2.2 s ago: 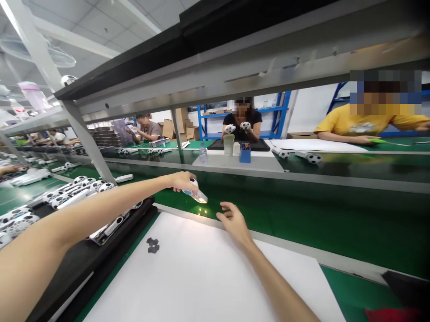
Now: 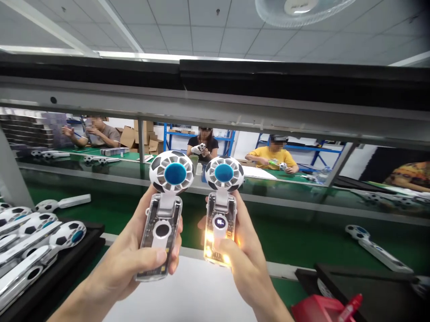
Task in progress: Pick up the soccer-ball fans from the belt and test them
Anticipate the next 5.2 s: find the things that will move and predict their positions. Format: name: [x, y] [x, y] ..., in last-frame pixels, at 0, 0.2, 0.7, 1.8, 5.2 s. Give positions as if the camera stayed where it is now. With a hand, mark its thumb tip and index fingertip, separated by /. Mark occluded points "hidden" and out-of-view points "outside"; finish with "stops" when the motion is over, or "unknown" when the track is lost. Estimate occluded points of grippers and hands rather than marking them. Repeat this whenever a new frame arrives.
soccer-ball handheld fan: [222, 210] [218, 212] [210, 215] [208, 216] [221, 223]
soccer-ball handheld fan: [165, 215] [171, 223] [159, 217] [158, 215] [138, 210]
left hand: [170, 247]/[166, 188] [171, 262]/[177, 196] [174, 248]/[180, 226] [172, 247]/[179, 224] [160, 201]/[154, 205]
right hand: [215, 235]/[225, 187] [212, 236]/[218, 191] [207, 239]/[211, 195] [206, 235]/[211, 197] [210, 217]/[208, 218]

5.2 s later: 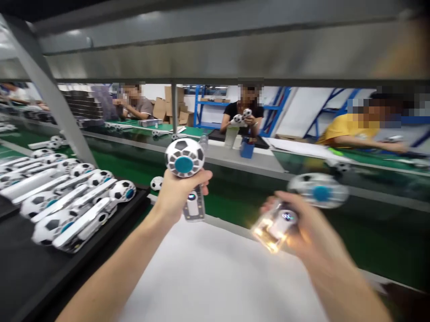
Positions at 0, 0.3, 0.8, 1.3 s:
soccer-ball handheld fan: [296, 210] [256, 204] [267, 198] [270, 201]
right hand: [269, 199]/[268, 200] [253, 204]/[249, 193] [265, 210]/[257, 178] [267, 221]/[263, 176]

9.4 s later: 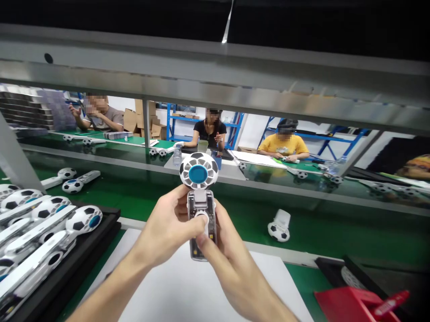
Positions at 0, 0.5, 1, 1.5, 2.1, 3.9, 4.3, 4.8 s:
soccer-ball handheld fan: [201, 205] [202, 201] [204, 196] [202, 206] [209, 202] [304, 219] stops
soccer-ball handheld fan: [279, 225] [279, 225] [279, 225] [279, 225] [279, 225] [224, 205] [217, 202] [232, 194]
soccer-ball handheld fan: [81, 182] [81, 182] [81, 182] [81, 182] [81, 182] [159, 197] [180, 189] [192, 196]
left hand: [207, 215]/[208, 192] [207, 212]/[207, 197] [198, 191]/[209, 190] [202, 199]/[209, 192] [186, 187]/[189, 185] [170, 183]/[167, 180] [183, 195]/[179, 189] [200, 196]/[197, 196]
right hand: [202, 225]/[199, 193] [188, 231]/[200, 194] [196, 225]/[209, 189] [198, 220]/[210, 191] [208, 215]/[218, 189] [223, 186]/[225, 185] [216, 208]/[217, 206] [233, 193]/[228, 197]

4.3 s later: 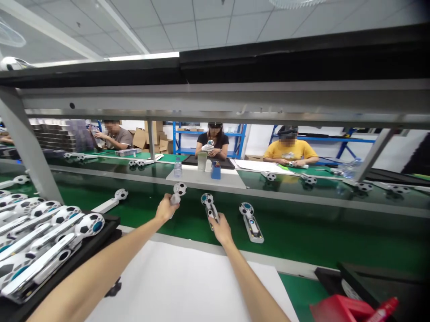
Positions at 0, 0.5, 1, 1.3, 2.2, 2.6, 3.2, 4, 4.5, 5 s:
soccer-ball handheld fan: [210, 210] [221, 201] [234, 193] [241, 205] [234, 217] [235, 213] [233, 213] outside [249, 277] [239, 235]
soccer-ball handheld fan: [176, 198] [186, 204] [183, 203] [177, 208] [176, 205] [178, 202] [178, 203] [161, 292] [107, 299] [2, 313]
left hand: [179, 204]/[176, 198] [194, 204]/[192, 205] [184, 212]/[188, 200] [186, 225]/[181, 198] [185, 229]/[189, 204] [189, 230]/[189, 203] [188, 228]/[190, 206] [169, 279]/[172, 279] unknown
right hand: [210, 216]/[212, 214] [223, 200]/[219, 204] [230, 205]/[232, 190] [232, 222]/[230, 195] [219, 230]/[225, 197] [215, 229]/[225, 195] [218, 225]/[221, 197] [239, 318]/[235, 305] unknown

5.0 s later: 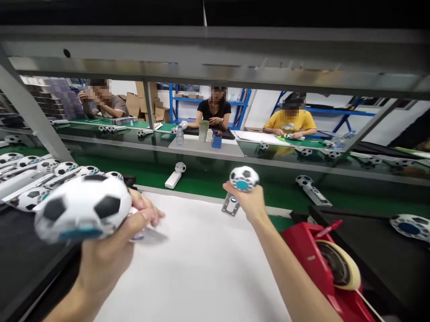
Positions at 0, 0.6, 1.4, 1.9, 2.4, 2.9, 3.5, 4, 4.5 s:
soccer-ball handheld fan: [239, 189] [254, 184] stops
soccer-ball handheld fan: [97, 213] [181, 182] [179, 185] [174, 181] [184, 174] [199, 176] stops
soccer-ball handheld fan: [176, 174] hidden hidden [192, 172] [221, 183] [202, 236] [198, 250] [223, 237] [232, 231]
left hand: [149, 204]/[142, 207] [193, 178]/[191, 181] [190, 177]/[185, 180] [180, 172]/[175, 169] [188, 166]/[184, 163] [204, 211]/[200, 199] [196, 218]/[197, 206] [209, 274]/[207, 231] [196, 246]/[203, 249]
right hand: [225, 182]/[231, 185] [203, 181]/[204, 176] [173, 205]/[175, 197] [187, 182]/[186, 180] [218, 176]/[218, 179] [210, 246]/[210, 221] [201, 265]/[204, 236] [221, 250]/[226, 227] [232, 240]/[236, 221]

